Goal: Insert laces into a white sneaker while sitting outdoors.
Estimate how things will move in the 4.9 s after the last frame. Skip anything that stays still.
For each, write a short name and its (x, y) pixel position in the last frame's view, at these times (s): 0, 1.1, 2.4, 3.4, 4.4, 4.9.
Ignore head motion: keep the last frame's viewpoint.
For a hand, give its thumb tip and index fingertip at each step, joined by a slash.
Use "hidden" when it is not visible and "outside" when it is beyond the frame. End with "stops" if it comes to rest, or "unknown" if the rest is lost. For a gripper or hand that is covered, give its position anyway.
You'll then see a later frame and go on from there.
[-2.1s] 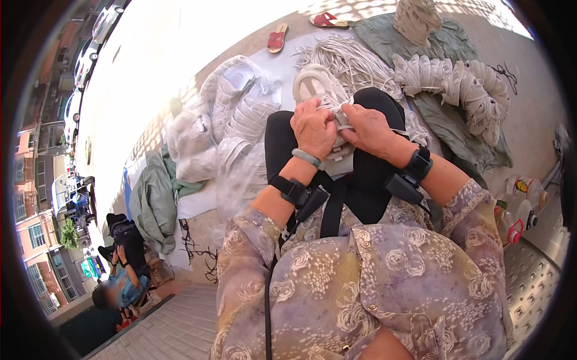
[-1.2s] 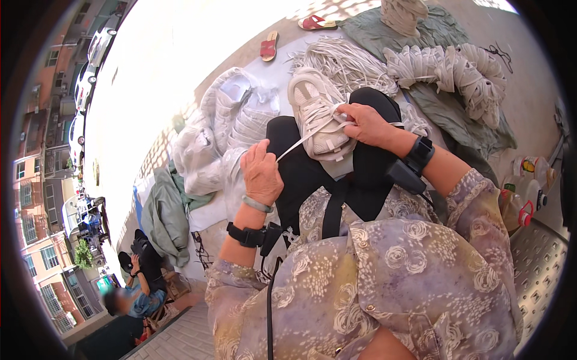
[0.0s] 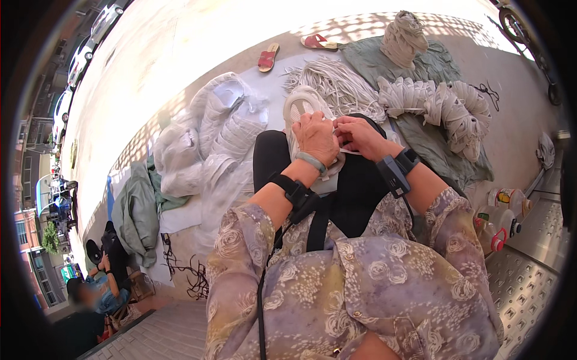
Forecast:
white sneaker upper: (309, 121) (315, 131) stops
white flat shoelace: (332, 124) (312, 138) (313, 141) (312, 141) (313, 133) (314, 133)
left hand: (333, 135)/(330, 128) (242, 178)/(243, 173) (289, 197)/(280, 201) (222, 207)/(221, 205) (288, 136)/(290, 139) (283, 140)/(287, 144)
right hand: (338, 127)/(332, 127) (331, 133)/(333, 132) (330, 143)/(328, 136) (430, 140)/(427, 135) (337, 122)/(331, 120) (337, 131)/(337, 133)

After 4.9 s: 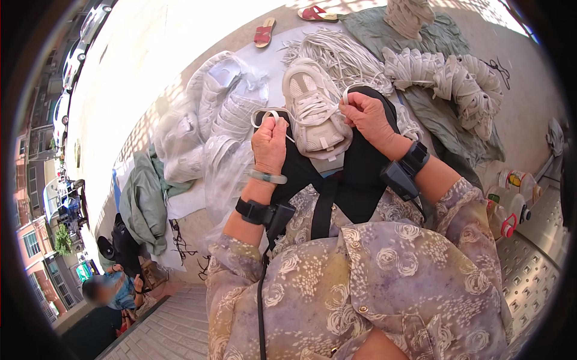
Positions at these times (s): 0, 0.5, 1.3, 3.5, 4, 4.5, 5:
white flat shoelace: (316, 109) (316, 109) (315, 110) (307, 98) (316, 112) stops
left hand: (282, 118)/(287, 122) (287, 125)/(287, 129) (291, 120)/(289, 120) (299, 121)/(298, 122) (301, 130)/(299, 127) (296, 117)/(291, 115) (298, 112)/(301, 117)
right hand: (341, 106)/(340, 108) (344, 108)/(342, 109) (343, 114)/(351, 113) (307, 125)/(306, 118) (380, 126)/(383, 125) (404, 132)/(404, 127) (350, 134)/(349, 128)

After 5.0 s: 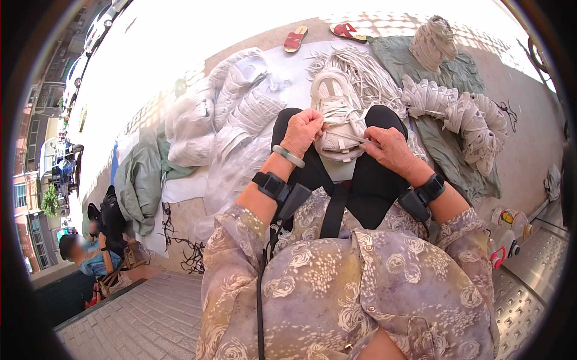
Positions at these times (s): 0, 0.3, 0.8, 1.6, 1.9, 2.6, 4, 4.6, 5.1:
white flat shoelace: (340, 116) (340, 115) (338, 115) (341, 117) (340, 115) (339, 115) (338, 117) (351, 115) (352, 115)
left hand: (323, 116)/(325, 121) (324, 125)/(319, 126) (320, 121)/(321, 126) (326, 115)/(327, 121) (321, 130)/(320, 130) (322, 129)/(321, 129) (324, 130)/(319, 128) (348, 129)/(346, 124) (349, 128)/(346, 124)
right hand: (368, 146)/(368, 140) (365, 144)/(368, 144) (356, 141)/(362, 143) (377, 138)/(381, 143) (357, 140)/(364, 137) (356, 139)/(367, 135) (357, 139)/(364, 132) (358, 136)/(363, 123) (361, 130)/(359, 126)

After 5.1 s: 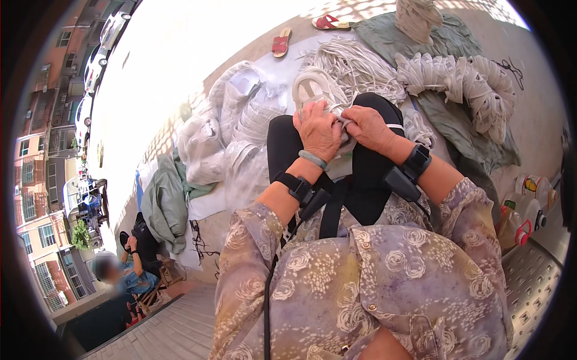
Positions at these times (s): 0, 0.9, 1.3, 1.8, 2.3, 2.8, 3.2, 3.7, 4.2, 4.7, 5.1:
white flat shoelace: (337, 111) (323, 121) (324, 119) (325, 121) (322, 120) (320, 120) (322, 122) (324, 120) (323, 121) (324, 115) (326, 114)
left hand: (337, 124)/(334, 120) (252, 189)/(250, 188) (305, 145)/(301, 141) (291, 173)/(287, 172) (289, 175)/(285, 175) (274, 142)/(268, 147) (261, 165)/(259, 164) (242, 180)/(240, 180) (290, 175)/(292, 184) (335, 148)/(334, 126) (338, 147)/(334, 122)
right hand: (348, 124)/(346, 119) (350, 132)/(344, 120) (351, 133)/(353, 118) (352, 136)/(355, 122) (351, 137)/(350, 116) (341, 127)/(343, 115) (364, 134)/(365, 120) (432, 113)/(430, 108) (394, 134)/(396, 145) (357, 115)/(358, 120) (349, 118)/(350, 121)

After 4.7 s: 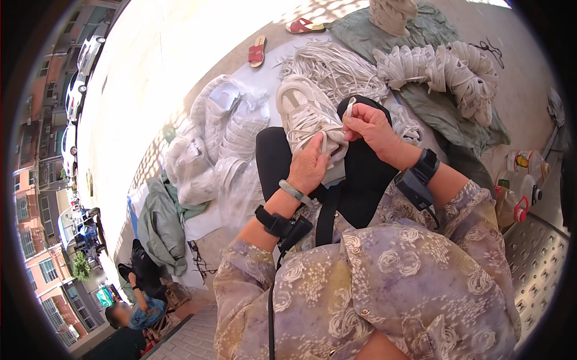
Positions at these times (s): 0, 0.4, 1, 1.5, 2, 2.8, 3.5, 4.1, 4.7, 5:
white flat shoelace: (312, 124) (313, 123) (314, 122) (313, 124) (306, 127) (310, 121) (311, 126) (316, 128) (323, 119) (323, 119)
left hand: (326, 156)/(323, 134) (329, 155)/(322, 130) (329, 155)/(323, 129) (310, 155)/(310, 149) (270, 152)/(273, 154) (297, 138)/(298, 139) (290, 139)/(292, 139) (302, 147)/(296, 138) (327, 135)/(324, 131) (320, 145)/(316, 142)
right hand: (346, 121)/(347, 126) (338, 124)/(339, 127) (335, 124)/(339, 129) (337, 127)/(340, 126) (328, 137)/(335, 144) (315, 147)/(312, 148) (335, 149)/(338, 153) (353, 136)/(355, 132) (337, 138)/(339, 132) (340, 138)/(339, 125)

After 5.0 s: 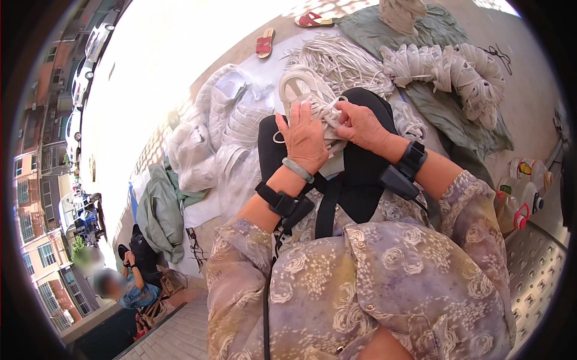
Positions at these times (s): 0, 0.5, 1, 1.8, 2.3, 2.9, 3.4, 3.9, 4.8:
white sneaker upper: (310, 105) (315, 112) (321, 110) (321, 108) (316, 111) (315, 110) (312, 118) (324, 111) (374, 89)
white flat shoelace: (323, 109) (316, 123) (327, 119) (327, 119) (321, 120) (319, 116) (317, 124) (335, 104) (398, 80)
left hand: (318, 135)/(314, 131) (278, 168)/(273, 165) (228, 210)/(230, 211) (254, 164)/(255, 165) (311, 144)/(296, 120) (309, 149)/(296, 122) (304, 150)/(296, 128) (285, 129)/(285, 124) (296, 114)/(291, 114)
right hand: (339, 129)/(338, 116) (350, 113)/(345, 111) (355, 106)/(353, 107) (358, 108)/(355, 109) (347, 143)/(344, 115) (341, 138)/(344, 114) (342, 143)/(343, 114) (361, 124)/(349, 110) (399, 106)/(380, 104)

